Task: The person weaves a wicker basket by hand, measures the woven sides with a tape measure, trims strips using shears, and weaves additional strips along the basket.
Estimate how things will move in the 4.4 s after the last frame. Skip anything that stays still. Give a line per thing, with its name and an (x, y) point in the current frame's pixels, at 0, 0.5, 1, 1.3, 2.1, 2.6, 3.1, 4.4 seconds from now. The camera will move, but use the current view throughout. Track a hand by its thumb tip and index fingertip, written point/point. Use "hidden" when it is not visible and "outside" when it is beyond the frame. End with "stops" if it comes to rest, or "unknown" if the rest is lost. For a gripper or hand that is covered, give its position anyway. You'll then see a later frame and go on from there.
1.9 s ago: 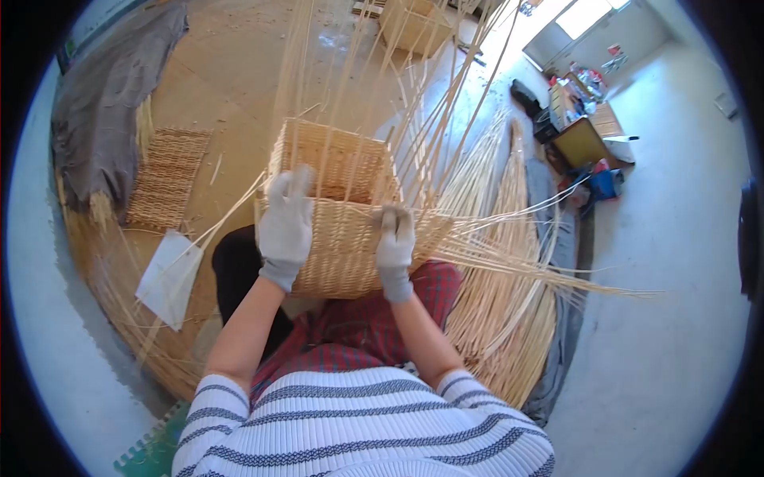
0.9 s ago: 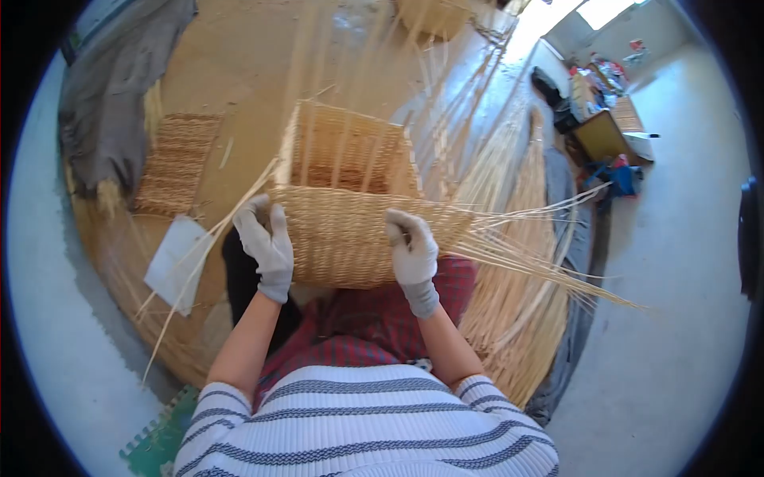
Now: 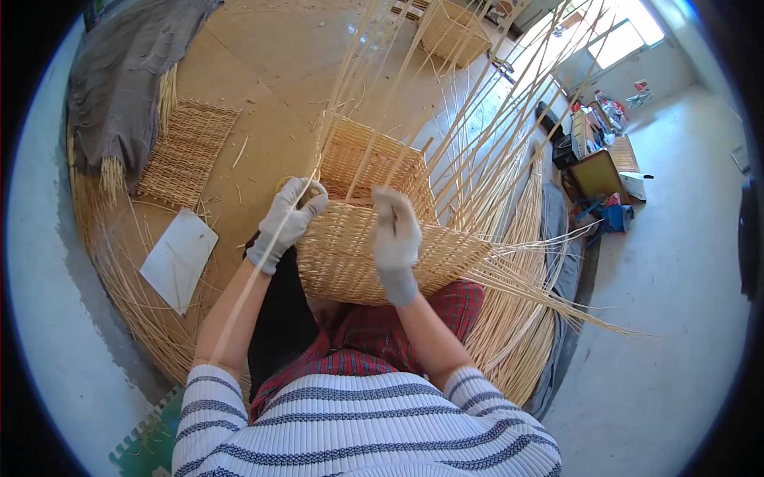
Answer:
wicker basket: (370, 221) (372, 234) (357, 237) (350, 233) (355, 233) (363, 232) (387, 231) (394, 225)
long wicker strip: (265, 256) (261, 275) (276, 288) (288, 291) (271, 280) (303, 201) (230, 268) (251, 260)
left hand: (327, 201)/(324, 196) (328, 209)/(320, 187) (326, 212)/(313, 189) (327, 211)/(316, 191) (323, 209)/(312, 192) (329, 196)/(311, 189) (373, 238)/(386, 204) (324, 204)/(311, 175)
right hand: (377, 208)/(380, 187) (355, 180)/(369, 153) (334, 195)/(343, 182) (374, 209)/(374, 211) (368, 239)/(366, 236) (368, 148)/(384, 116) (422, 171)/(435, 142) (305, 243)/(299, 212)

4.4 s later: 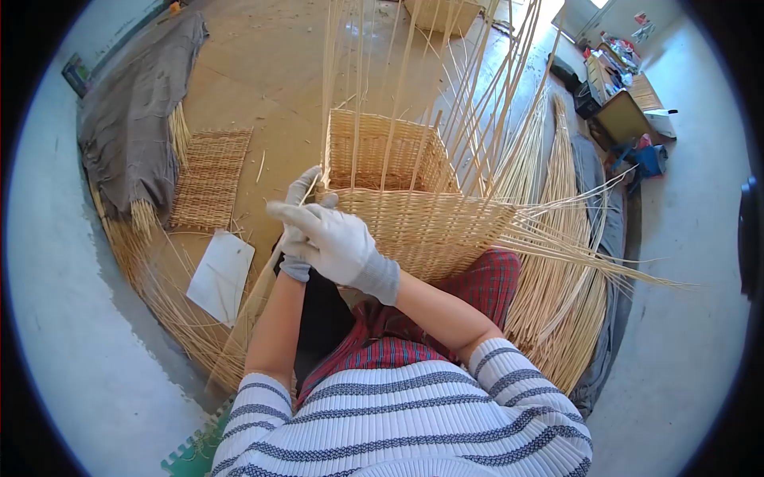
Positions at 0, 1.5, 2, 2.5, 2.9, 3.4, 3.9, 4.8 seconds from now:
wicker basket: (400, 203) (401, 216) (405, 214) (407, 210) (409, 211) (406, 177) (407, 152) (407, 152)
blue and white tape measure: (471, 365) (471, 365) (471, 365) (471, 365) (471, 369) (464, 363) (463, 310) (425, 195)
left hand: (331, 197)/(314, 172) (361, 189)/(324, 190) (413, 198)/(418, 183) (411, 199)/(418, 190) (415, 226)/(430, 199) (412, 198)/(434, 172) (462, 310)/(464, 288) (416, 157)/(424, 175)
right hand: (308, 236)/(294, 208) (423, 160)/(442, 135) (444, 189)/(453, 186) (431, 218)/(432, 204) (467, 372)/(457, 362) (462, 366)/(458, 357) (447, 315)/(447, 300) (483, 279)/(485, 271)

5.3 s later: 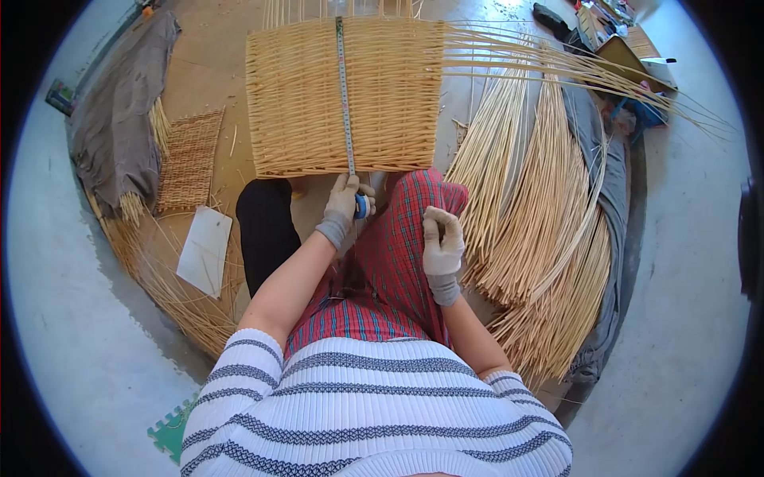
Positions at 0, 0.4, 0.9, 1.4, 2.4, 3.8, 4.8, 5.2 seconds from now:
wicker basket: (344, 98) (344, 98) (344, 98) (344, 98) (344, 98) (357, 162) (342, 165) (347, 160)
blue and white tape measure: (361, 206) (365, 202) (403, 206) (403, 202) (425, 205) (371, 271) hidden hidden
red-handled shears: hidden hidden hidden hidden hidden hidden (457, 282) (514, 240)
left hand: (355, 175)/(360, 176) (356, 173)/(365, 177) (395, 171)/(406, 177) (399, 173)/(404, 173) (420, 175)/(428, 180) (373, 243)/(372, 237) (383, 245)/(386, 242) (388, 158)/(392, 144)
right hand: (429, 220)/(430, 211) (431, 220)/(432, 213) (458, 227)/(460, 220) (464, 230)/(466, 223) (478, 235)/(479, 229) (416, 362)/(417, 361) (455, 299)/(480, 274) (496, 252)/(513, 220)

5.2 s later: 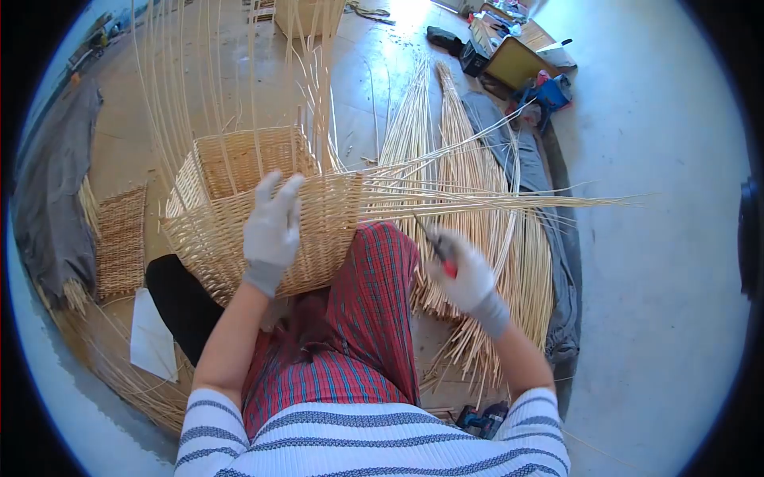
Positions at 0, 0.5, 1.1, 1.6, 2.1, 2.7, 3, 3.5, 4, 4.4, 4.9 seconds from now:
wicker basket: (263, 215) (259, 213) (257, 216) (249, 219) (246, 217) (258, 220) (258, 220) (258, 220) (258, 220) (252, 225) (247, 249)
blue and white tape measure: hidden hidden hidden hidden (169, 271) (175, 244) (165, 270) (293, 328) (374, 304) (362, 309) (378, 275)
red-handled shears: (439, 250) (352, 148) (355, 166) (286, 213) (252, 275) (280, 283) (440, 279) (426, 286) (444, 268) (444, 268) hidden
left hand: (298, 204)/(300, 189) (304, 182)/(303, 175) (303, 211)/(308, 188) (233, 259)/(232, 249) (165, 229)/(164, 227) (163, 209)/(165, 212) (131, 237)/(141, 234) (292, 286)/(295, 280) (376, 262)/(377, 250) (343, 198)/(344, 166) (224, 210)/(223, 170)
right hand: (425, 267)/(433, 233) (366, 126)/(349, 122) (385, 157)/(374, 141) (307, 232)/(310, 191) (268, 300)/(274, 257) (290, 305)/(296, 263) (416, 279)/(439, 271) (412, 290)/(435, 280) (350, 315)/(363, 270) (347, 323)/(333, 297) (360, 273)/(361, 268)

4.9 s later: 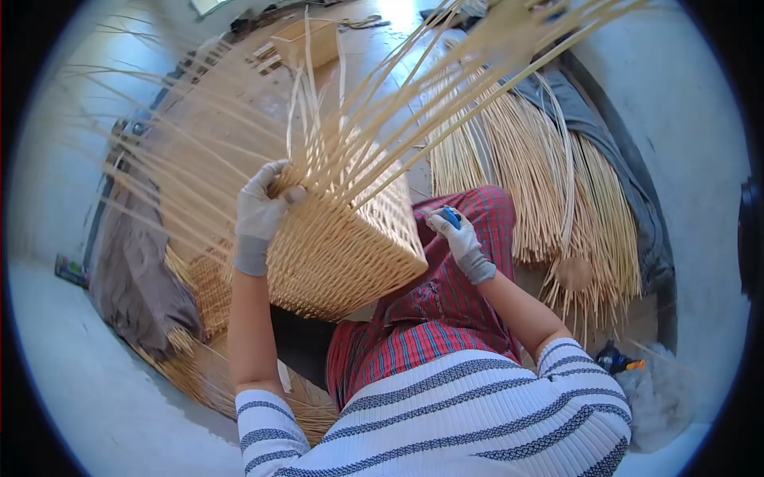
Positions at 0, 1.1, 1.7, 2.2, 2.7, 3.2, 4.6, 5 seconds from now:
wicker basket: (334, 233) (325, 205) (330, 214) (333, 215) (325, 211) (311, 206) (307, 208) (293, 203)
blue and white tape measure: (449, 218) (385, 134) (338, 123) (361, 123) (361, 125) (354, 122) (350, 129) (386, 165)
left hand: (303, 189)/(295, 162) (255, 240)/(252, 243) (242, 217)/(234, 242) (243, 218)/(236, 239) (241, 228)/(241, 250) (250, 248)/(240, 256) (340, 162)/(318, 149) (329, 249)/(303, 225)
right hand: (433, 221)/(433, 217) (370, 134)/(383, 136) (328, 114)/(335, 125) (354, 112)/(350, 125) (357, 114)/(354, 126) (343, 116)/(344, 124) (338, 125)/(344, 126) (374, 159)/(376, 157)

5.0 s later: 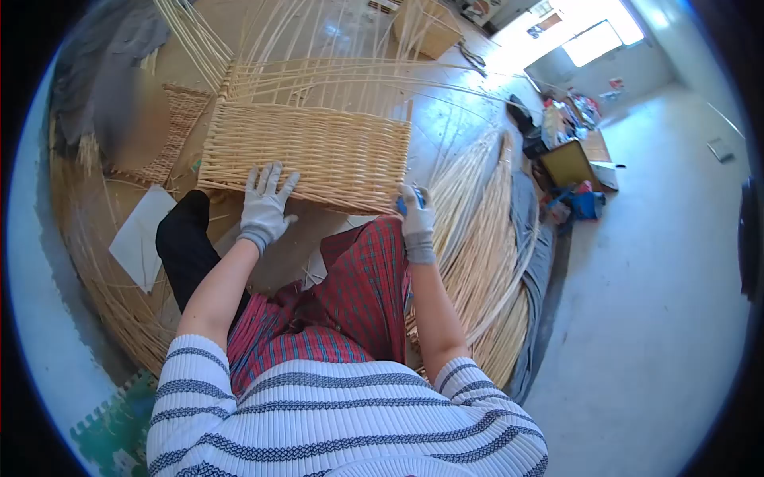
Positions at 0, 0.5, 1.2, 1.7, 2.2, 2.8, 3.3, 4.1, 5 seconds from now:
wicker basket: (308, 145) (299, 155) (303, 193) (315, 180) (315, 180) (309, 173) (313, 172) (325, 181) (302, 186)
blue and white tape measure: (412, 200) (376, 219) (311, 258) (286, 263) (370, 115) (345, 99) (465, 127) (462, 153) (385, 336)
left hand: (297, 215)/(297, 173) (286, 236)/(292, 189) (272, 273)/(283, 241) (285, 262)/(283, 267) (163, 72)/(169, 66) (196, 97)/(208, 89) (206, 99)/(211, 93) (197, 100)/(208, 92) (213, 191)/(215, 170)
right hand: (409, 186)/(410, 185) (355, 212)/(363, 211) (299, 258)/(310, 252) (285, 267)/(284, 238) (357, 109)/(368, 116) (326, 102)/(335, 109) (446, 131)/(451, 133) (437, 153)/(445, 155) (329, 238)/(327, 225)

